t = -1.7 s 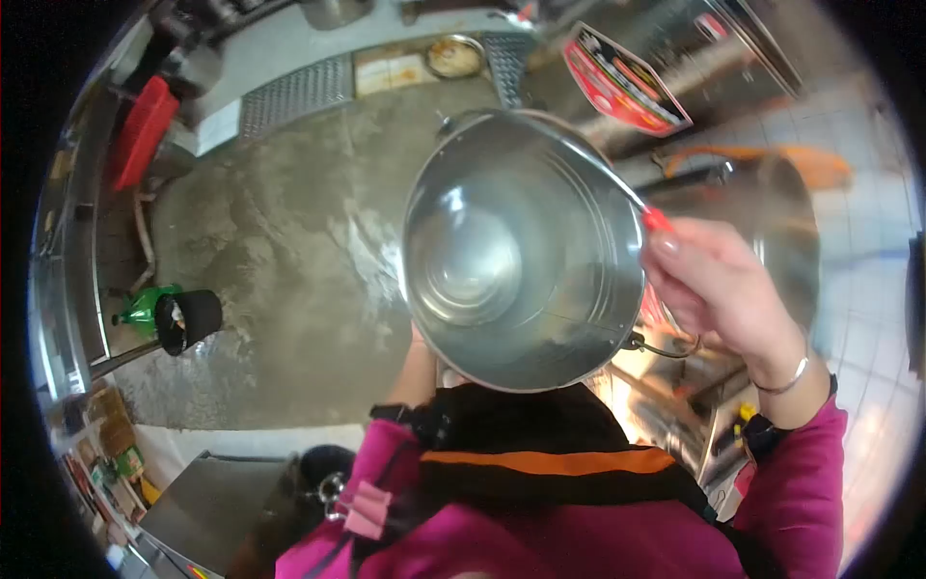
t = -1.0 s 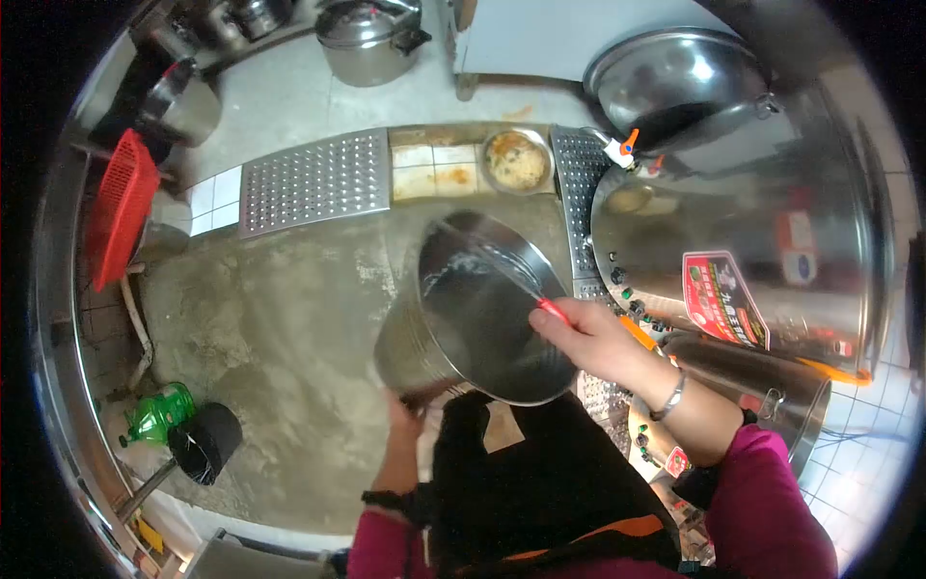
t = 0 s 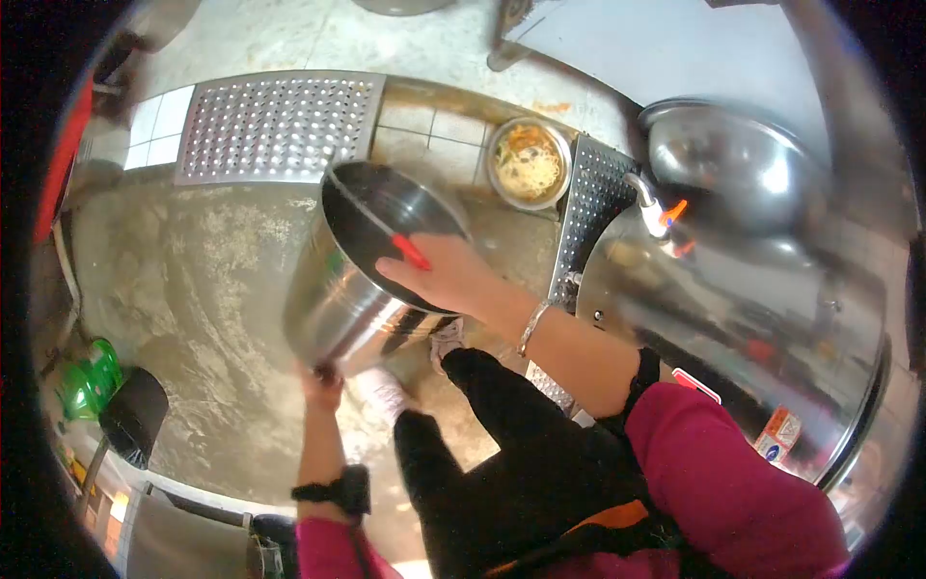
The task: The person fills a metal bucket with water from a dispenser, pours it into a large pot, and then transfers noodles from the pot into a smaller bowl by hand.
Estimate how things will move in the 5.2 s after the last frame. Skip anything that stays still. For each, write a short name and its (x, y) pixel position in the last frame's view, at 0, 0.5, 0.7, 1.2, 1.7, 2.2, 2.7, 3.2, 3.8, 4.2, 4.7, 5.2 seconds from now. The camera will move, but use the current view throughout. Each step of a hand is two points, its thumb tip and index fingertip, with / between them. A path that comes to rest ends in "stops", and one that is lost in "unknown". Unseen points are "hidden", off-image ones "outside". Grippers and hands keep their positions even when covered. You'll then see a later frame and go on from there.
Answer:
steel bucket with red handle grip: (370, 272) (380, 261) (382, 260) (385, 256) (416, 248) (528, 478) (593, 520) (592, 492) (618, 513) stops
left hand: (299, 357)/(326, 356) (307, 349)/(333, 347) (309, 349)/(334, 347) (301, 348)/(328, 350) (236, 416)/(257, 389) (260, 487)/(267, 452) (512, 488)/(507, 471) (544, 458)/(541, 447) (590, 453)/(573, 449) (705, 530)/(702, 527) (652, 457)/(659, 436) (659, 498)/(637, 498)
right hand: (387, 268)/(422, 271) (398, 251)/(425, 251) (406, 243)/(428, 243) (430, 211)/(448, 213) (510, 196)/(505, 194) (555, 561)/(544, 542) outside (590, 526)/(583, 519) (602, 574)/(600, 559) (683, 518)/(676, 513) (637, 475)/(633, 467) (636, 502)/(627, 494)

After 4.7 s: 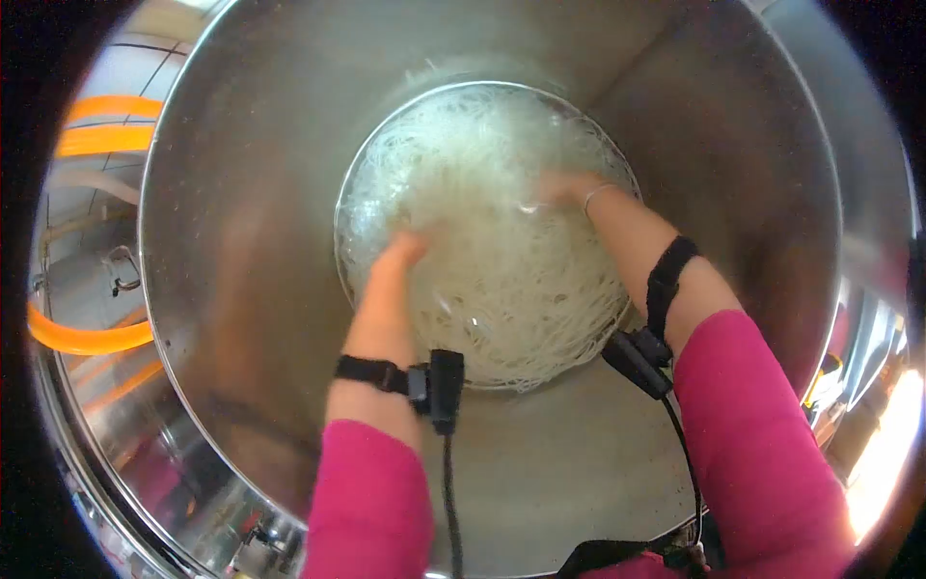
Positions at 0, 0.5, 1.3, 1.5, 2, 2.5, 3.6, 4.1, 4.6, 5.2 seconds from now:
bunch of white noodles: hidden hidden (385, 509) (137, 561) (246, 569) outside (461, 443) stops
bunch of white noodles: hidden hidden hidden hidden hidden hidden hidden hidden (465, 300) (512, 354)
left hand: (448, 224)/(410, 212) (477, 302)/(510, 326) unknown
right hand: (525, 206)/(532, 180) (501, 355)/(507, 337) unknown

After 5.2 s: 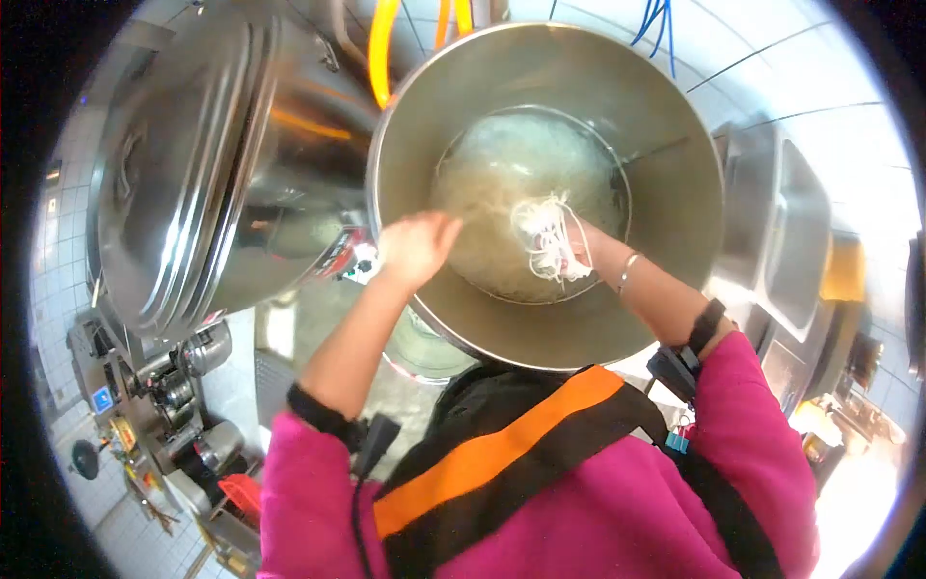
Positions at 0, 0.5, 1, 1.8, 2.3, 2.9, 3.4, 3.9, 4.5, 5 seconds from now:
bunch of white noodles: (547, 239) (705, 145) (592, 218) (339, 426) (409, 362) hidden hidden hidden hidden hidden
bunch of white noodles: hidden hidden hidden hidden hidden hidden hidden (467, 249) (563, 238) (739, 127)
left hand: (460, 230)/(443, 230) (581, 181)/(607, 203) (487, 286)/(492, 278) (329, 430)/(334, 419) (377, 376)/(378, 359) (436, 245)/(438, 236) (430, 228)/(428, 221) (426, 220)/(426, 212) (460, 212)/(447, 212) (601, 216)/(614, 242)

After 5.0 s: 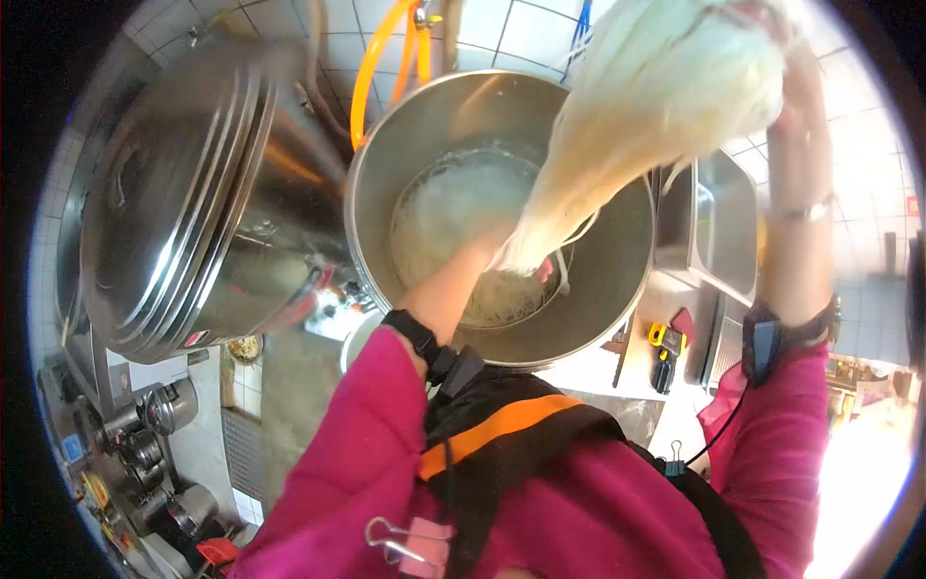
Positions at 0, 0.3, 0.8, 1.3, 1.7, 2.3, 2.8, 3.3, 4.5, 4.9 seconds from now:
bunch of white noodles: (637, 116) (567, 193) (381, 397) (370, 391) (398, 364) hidden hidden hidden hidden hidden
bunch of white noodles: hidden hidden hidden hidden hidden hidden hidden (429, 270) (557, 246) (543, 235)
left hand: (543, 221)/(557, 244) (469, 297)/(472, 291) (300, 437)/(310, 424) (344, 416)/(355, 408) (364, 399)/(365, 386) (423, 268)/(398, 276) (426, 270)/(415, 263) (426, 278)/(407, 263) (430, 335)/(397, 310) (355, 308)/(348, 287)
right hand: (766, 12)/outside (694, 95)/(677, 87) (503, 325)/(473, 292) (359, 410)/(348, 386) (385, 416)/(378, 395) (551, 205)/(553, 203) (518, 279)/(524, 279) (438, 263)/(439, 266) (559, 240)/(563, 230) (561, 220)/(559, 215)

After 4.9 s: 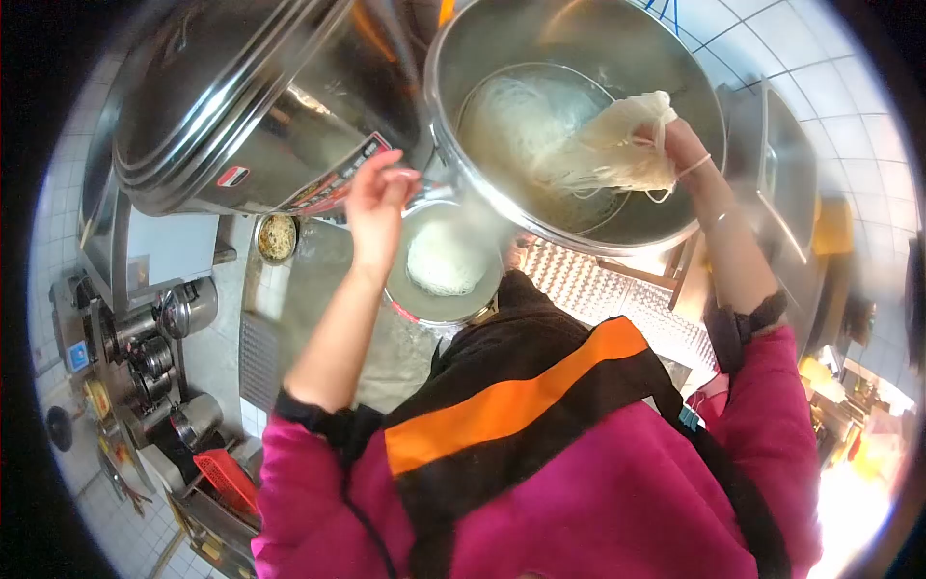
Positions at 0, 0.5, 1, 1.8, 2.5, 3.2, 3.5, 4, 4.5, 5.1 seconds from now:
bunch of white noodles: (615, 148) (674, 64) (660, 45) (367, 276) (425, 270) hidden hidden hidden hidden hidden
bunch of white noodles: hidden hidden hidden hidden hidden hidden hidden hidden (493, 200) (520, 179)
left hand: (405, 178)/(400, 156) (537, 33)/(567, 49) (551, 115)/(556, 126) (298, 326)/(315, 312) (370, 265)/(380, 250) (471, 110)/(482, 100) (475, 129)/(469, 126) (471, 145)/(470, 131) (471, 133)/(471, 121) (485, 179)/(469, 172)
right hand: (639, 130)/(636, 128) (739, 26)/(714, 23) unknown

